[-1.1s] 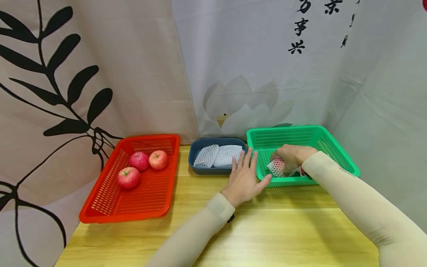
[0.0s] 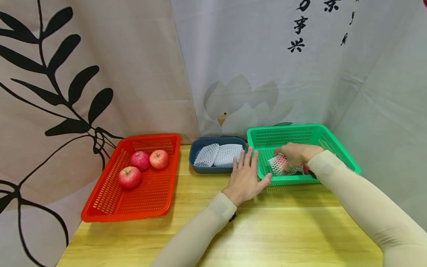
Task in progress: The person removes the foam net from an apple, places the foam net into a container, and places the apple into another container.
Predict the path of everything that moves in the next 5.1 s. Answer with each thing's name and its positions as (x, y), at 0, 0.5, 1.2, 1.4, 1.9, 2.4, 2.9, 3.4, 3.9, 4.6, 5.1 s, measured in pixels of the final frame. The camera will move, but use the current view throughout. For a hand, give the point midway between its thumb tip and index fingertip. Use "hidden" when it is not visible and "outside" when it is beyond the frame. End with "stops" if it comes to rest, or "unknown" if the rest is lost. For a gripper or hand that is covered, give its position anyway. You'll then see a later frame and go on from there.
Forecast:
red apple: (280, 164) (279, 164) (277, 161) (275, 159) (273, 154) (275, 154) (274, 153) (266, 154) (254, 162) (237, 178) (229, 192)
white foam net: (279, 165) (278, 165) (275, 161) (273, 159) (272, 155) (273, 156) (273, 155) (266, 155) (254, 164) (236, 180) (228, 194)
right hand: (274, 165) (273, 164) (268, 160) (267, 158) (265, 153) (267, 152) (268, 150) (259, 149) (248, 156) (229, 173) (221, 186)

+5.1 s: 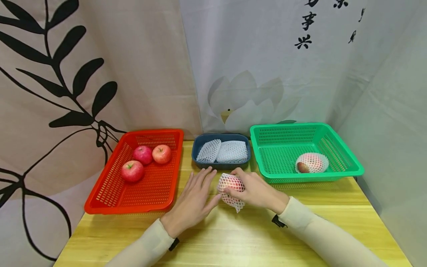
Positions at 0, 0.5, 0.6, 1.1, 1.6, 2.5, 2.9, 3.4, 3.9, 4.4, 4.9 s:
red apple: (232, 188) (231, 189) (231, 188) (231, 184) (231, 184) (233, 186) (233, 188) (229, 190) (227, 189) (222, 184) (217, 183)
white foam net: (231, 191) (230, 190) (230, 189) (230, 184) (230, 184) (233, 186) (233, 186) (237, 189) (238, 188) (233, 182) (227, 181)
left hand: (215, 182) (214, 183) (214, 182) (213, 180) (214, 178) (219, 182) (220, 183) (226, 190) (227, 189) (223, 182) (219, 181)

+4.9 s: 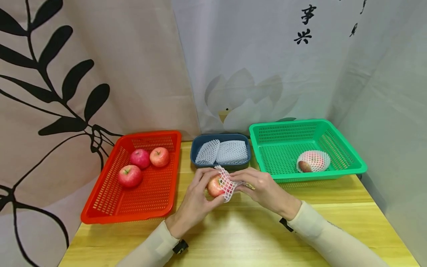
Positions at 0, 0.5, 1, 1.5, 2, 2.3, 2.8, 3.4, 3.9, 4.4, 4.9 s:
red apple: (218, 186) (213, 183) (211, 183) (210, 184) (211, 184) (213, 184) (212, 185) (212, 185) (211, 184) (205, 182) (198, 179)
white foam net: (228, 184) (231, 182) (236, 181) (236, 167) (233, 154) (232, 148) (226, 133) (224, 147) (225, 149) stops
left hand: (220, 184) (215, 181) (213, 181) (212, 181) (213, 181) (217, 180) (216, 182) (216, 183) (215, 181) (209, 179) (201, 175)
right hand: (229, 185) (230, 179) (236, 173) (234, 159) (230, 145) (230, 137) (226, 128) (224, 155) stops

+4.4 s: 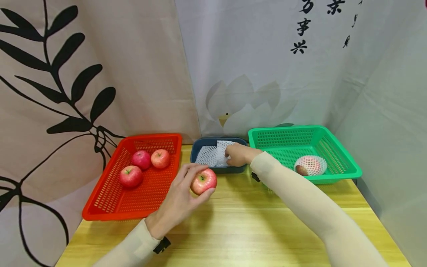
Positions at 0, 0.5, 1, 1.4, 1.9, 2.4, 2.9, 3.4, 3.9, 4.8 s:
red apple: (204, 181) (197, 178) (186, 172) (177, 168) (167, 163) (160, 162) (158, 166) (156, 170) (154, 174) (153, 176)
left hand: (208, 178) (200, 174) (188, 168) (178, 165) (168, 160) (161, 160) (158, 164) (156, 168) (154, 171) (153, 165)
right hand: (222, 160) (223, 158) (226, 159) (233, 158) (244, 156) (255, 155) (264, 151) (269, 150) (276, 147) (285, 148)

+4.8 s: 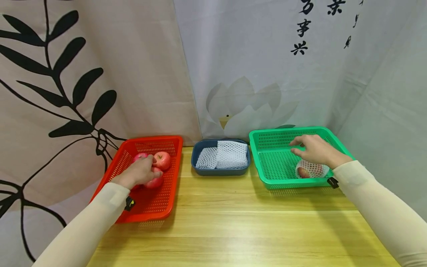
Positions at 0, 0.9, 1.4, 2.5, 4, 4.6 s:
left hand: (154, 168) (177, 160) (199, 165) (240, 173) (261, 164) (261, 164)
right hand: (286, 149) (289, 156) (296, 164) (305, 167) stops

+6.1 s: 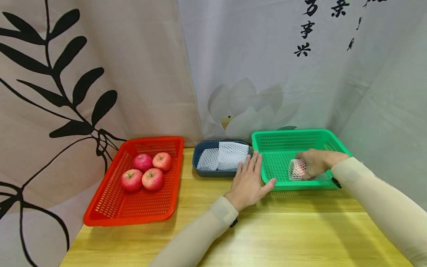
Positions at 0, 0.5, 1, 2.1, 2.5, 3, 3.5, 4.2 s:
red apple in white foam net: (300, 169) (290, 168) (285, 165) (277, 160) (273, 162) (268, 166) (261, 169) (249, 179)
right hand: (294, 169) (285, 169) (280, 166) (272, 161) (268, 162) (260, 165) (254, 167) (244, 177)

